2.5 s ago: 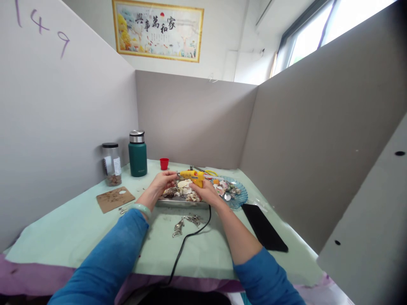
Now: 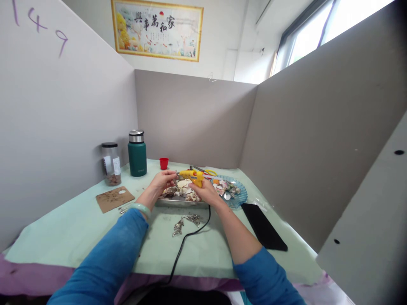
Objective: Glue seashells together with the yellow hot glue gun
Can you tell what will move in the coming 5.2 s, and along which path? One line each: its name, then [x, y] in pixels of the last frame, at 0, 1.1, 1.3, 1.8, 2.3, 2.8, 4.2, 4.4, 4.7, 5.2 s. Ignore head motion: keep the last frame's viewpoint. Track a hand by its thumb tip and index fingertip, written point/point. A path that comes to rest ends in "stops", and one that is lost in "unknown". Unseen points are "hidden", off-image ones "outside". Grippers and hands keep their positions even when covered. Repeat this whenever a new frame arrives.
yellow hot glue gun: [195, 175] [194, 175] [194, 175] [194, 175] [194, 175] [195, 176] [187, 194] stops
right hand: [190, 185]/[192, 186] [190, 185]/[193, 186] [190, 185]/[193, 186] [190, 185]/[193, 186] [190, 185]/[193, 186] [190, 185]/[192, 186] [177, 189]/[179, 186] unknown

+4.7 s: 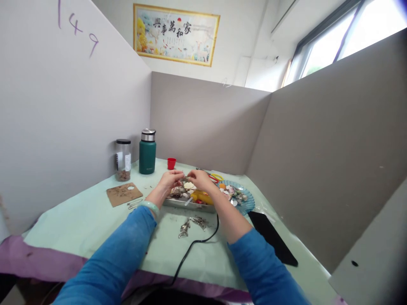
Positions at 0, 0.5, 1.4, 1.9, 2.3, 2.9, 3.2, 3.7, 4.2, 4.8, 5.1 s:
small gray seashell: [184, 176] [190, 177] [192, 177] [191, 177] [192, 178] [193, 179] [193, 179] [193, 179] [194, 180] [194, 177] [195, 176]
left hand: [186, 175]/[184, 174] [192, 178]/[190, 176] [193, 178]/[192, 177] [193, 178]/[190, 178] [193, 178]/[191, 178] [194, 179]/[191, 178] [194, 180]/[191, 179] [191, 180]/[191, 181] [190, 179]/[192, 180] [192, 176]/[191, 176] [197, 180]/[194, 176]
right hand: [190, 181]/[188, 180] [199, 176]/[199, 174] [197, 176]/[198, 174] [196, 179]/[195, 176] [194, 182]/[195, 175] [194, 181]/[195, 178] [195, 181]/[195, 178] [195, 182]/[195, 178] [195, 183]/[195, 178] [197, 179]/[199, 175] [198, 178]/[200, 173]

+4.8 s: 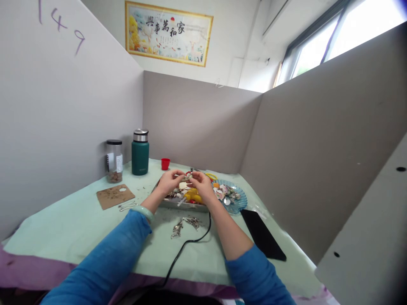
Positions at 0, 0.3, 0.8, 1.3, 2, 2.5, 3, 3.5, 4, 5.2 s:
small gray seashell: [187, 177] [188, 176] [187, 176] [187, 176] [188, 177] [187, 177] [187, 178] [189, 178] [188, 179] [221, 187]
round pale seashell: [189, 177] [189, 175] [188, 175] [189, 176] [189, 177] [189, 177] [189, 178] [190, 178] [190, 179] [221, 188]
right hand: [190, 179]/[192, 174] [190, 178]/[192, 173] [190, 178]/[191, 173] [189, 178]/[191, 173] [189, 178]/[190, 176] [193, 175]/[192, 175] [192, 178]/[191, 178] [192, 179]/[190, 180] [194, 180]/[193, 182] [223, 191]/[221, 191]

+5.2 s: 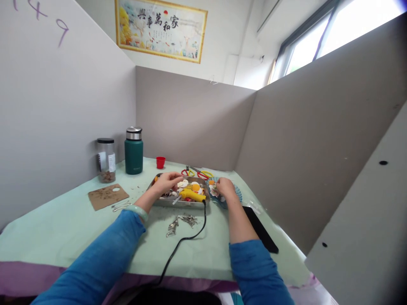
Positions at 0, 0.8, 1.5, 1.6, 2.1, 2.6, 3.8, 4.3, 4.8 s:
yellow hot glue gun: [190, 195] [190, 195] [190, 195] [190, 195] [188, 193] [195, 170] [202, 169] [204, 167] [202, 170]
left hand: [185, 178]/[184, 179] [184, 178]/[183, 180] [183, 178]/[183, 180] [182, 178]/[182, 180] [174, 178]/[174, 179] [174, 186]/[175, 186] [180, 188]/[182, 187] [181, 188]/[181, 183] [179, 181]/[175, 181]
right hand: [218, 188]/[217, 188] [228, 190]/[227, 189] [226, 189]/[225, 189] [224, 188]/[224, 188] [191, 196]/[194, 190] [197, 176]/[196, 179] [199, 174]/[202, 179] [203, 172]/[203, 176] [199, 175]/[201, 179]

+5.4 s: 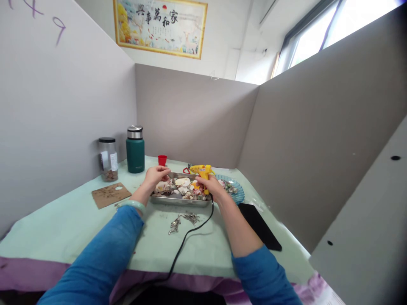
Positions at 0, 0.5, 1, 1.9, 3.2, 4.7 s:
yellow hot glue gun: [204, 171] [204, 172] [204, 172] [203, 171] [196, 174] [195, 175]
small brownish seashell: hidden hidden [179, 183] [177, 175] stops
left hand: [173, 171]/[169, 171] [172, 187]/[174, 187] [180, 186]/[180, 185] [178, 177]/[177, 172] stops
right hand: [196, 178]/[199, 179] [196, 179]/[199, 181] [196, 179]/[199, 182] [195, 179]/[197, 181] [190, 182]/[195, 189] [189, 183]/[196, 189]

